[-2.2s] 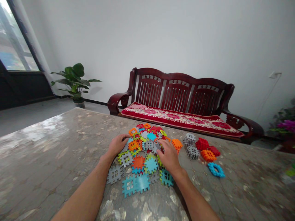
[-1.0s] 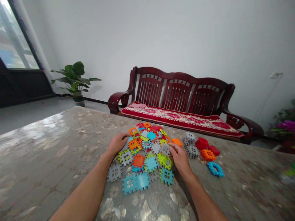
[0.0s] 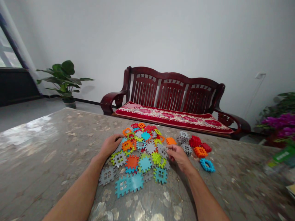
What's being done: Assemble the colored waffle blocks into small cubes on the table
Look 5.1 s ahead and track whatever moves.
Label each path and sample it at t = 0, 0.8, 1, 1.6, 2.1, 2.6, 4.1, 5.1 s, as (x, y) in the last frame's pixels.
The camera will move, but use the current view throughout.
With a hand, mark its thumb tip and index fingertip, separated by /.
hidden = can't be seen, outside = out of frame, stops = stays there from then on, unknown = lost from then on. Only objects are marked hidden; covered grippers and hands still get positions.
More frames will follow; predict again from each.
gray window waffle tile: (163, 150) (159, 151) (159, 151) (159, 150) (183, 142) (186, 146) stops
lime green arch waffle tile: (162, 162) (166, 164) (165, 164) (165, 164) (165, 164) (165, 164) (164, 160) (157, 143)
right hand: (167, 152)/(165, 148) (164, 152)/(162, 148) (161, 158)/(161, 147) (161, 152)/(160, 147) (187, 140)/(186, 136) (193, 144)/(193, 142) (164, 165)/(164, 159) (160, 150)/(159, 144)

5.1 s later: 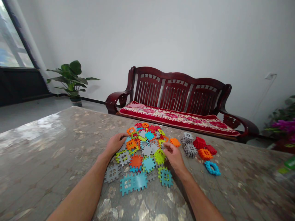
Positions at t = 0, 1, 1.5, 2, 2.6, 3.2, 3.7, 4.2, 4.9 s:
teal solid waffle tile: (141, 180) (141, 180) (141, 180) (143, 161) (153, 150) stops
teal window waffle tile: (127, 185) (127, 185) (127, 185) (127, 185) (127, 180) (130, 166) (142, 141) stops
orange solid waffle tile: (136, 161) (136, 161) (136, 161) (139, 156) (145, 148) stops
gray window waffle tile: (124, 158) (124, 158) (124, 158) (124, 158) (124, 158) (124, 158) (124, 158) (124, 158) (126, 145)
left hand: (125, 138)/(128, 136) (128, 139)/(131, 137) (128, 138)/(131, 136) (128, 139)/(131, 136) (127, 139)/(131, 136) (128, 138)/(131, 136) (130, 138)/(132, 136) (131, 150)/(132, 142) (123, 152)/(129, 143)
right hand: (164, 150)/(163, 144) (167, 150)/(165, 149) (134, 206)/(134, 163) (142, 162)/(140, 161) (131, 180)/(132, 166) (133, 169)/(134, 170) (162, 145)/(160, 139) (167, 152)/(163, 148) (169, 150)/(166, 148)

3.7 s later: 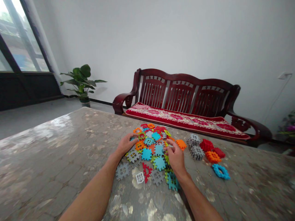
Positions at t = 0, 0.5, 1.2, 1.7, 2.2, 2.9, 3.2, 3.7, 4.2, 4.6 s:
gray window waffle tile: (133, 156) (133, 156) (134, 145) (134, 137) (135, 138) hidden hidden hidden hidden hidden
gray window waffle tile: (122, 171) (122, 171) (122, 171) (122, 171) (122, 171) (122, 171) (122, 171) (122, 171) (122, 171) (129, 159)
yellow frame waffle tile: hidden hidden (130, 154) (130, 154) (130, 156) (130, 160) (130, 159) (130, 159) (131, 159) (133, 147)
left hand: (137, 139)/(138, 136) (138, 150)/(139, 142) (131, 152)/(136, 143) (134, 142)/(137, 132) (133, 155)/(138, 153) (133, 154)/(135, 152) (140, 143)/(138, 142) (140, 147)/(142, 133) (130, 171)/(133, 140) (133, 152)/(130, 134)
right hand: (168, 146)/(166, 140) (174, 153)/(170, 149) (175, 151)/(172, 149) stops

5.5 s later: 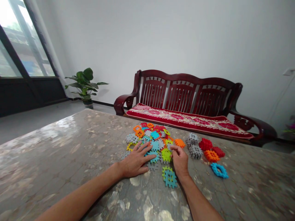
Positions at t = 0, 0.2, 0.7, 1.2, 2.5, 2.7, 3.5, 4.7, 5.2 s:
left hand: (148, 169)/(156, 157) (143, 164)/(151, 157) (124, 137)/(125, 132) (127, 138)/(129, 135) (133, 138)/(134, 133) (140, 145)/(139, 137) (141, 148)/(140, 139) (125, 135)/(125, 133) (126, 135)/(127, 134)
right hand: (173, 151)/(171, 148) (173, 150)/(171, 148) (174, 150)/(171, 148) (173, 150)/(171, 148) (173, 151)/(170, 148) (173, 150)/(170, 148) (173, 150)/(170, 148) (155, 155)/(153, 142) (154, 154)/(152, 144)

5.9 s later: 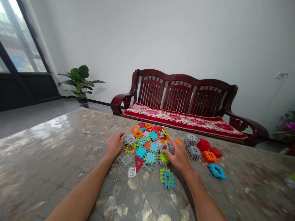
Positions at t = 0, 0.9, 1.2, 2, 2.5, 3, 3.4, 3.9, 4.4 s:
lime green solid waffle tile: (164, 158) (164, 158) (164, 158) (164, 158) (164, 158) (165, 155) (165, 155) (159, 145) (155, 143)
gray window waffle tile: (170, 148) (171, 149) (188, 144) (192, 147) (191, 147) (194, 150) stops
right hand: (167, 151)/(168, 137) (168, 151)/(169, 139) (187, 146)/(190, 136) (195, 152)/(196, 141) (191, 147)/(188, 140) (165, 160)/(166, 146) (165, 162)/(165, 151) (164, 148)/(165, 139) (153, 167)/(148, 156)

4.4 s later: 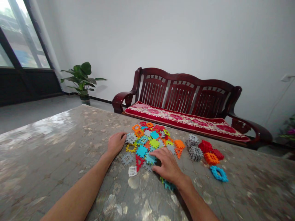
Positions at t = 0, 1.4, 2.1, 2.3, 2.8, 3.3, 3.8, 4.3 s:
teal frame waffle tile: (169, 185) (167, 182) (171, 158) stops
light blue solid waffle tile: (151, 158) (158, 150) hidden hidden hidden hidden hidden hidden
left hand: (125, 135)/(127, 135) (125, 135)/(127, 135) (125, 135)/(127, 135) (125, 135)/(127, 135) (127, 136)/(129, 135) (132, 140)/(132, 139) (130, 136)/(130, 139) (129, 139)/(129, 135)
right hand: (154, 167)/(149, 155) (168, 187)/(164, 172) (177, 146)/(176, 143) (177, 148)/(174, 145) (175, 150)/(170, 149) stops

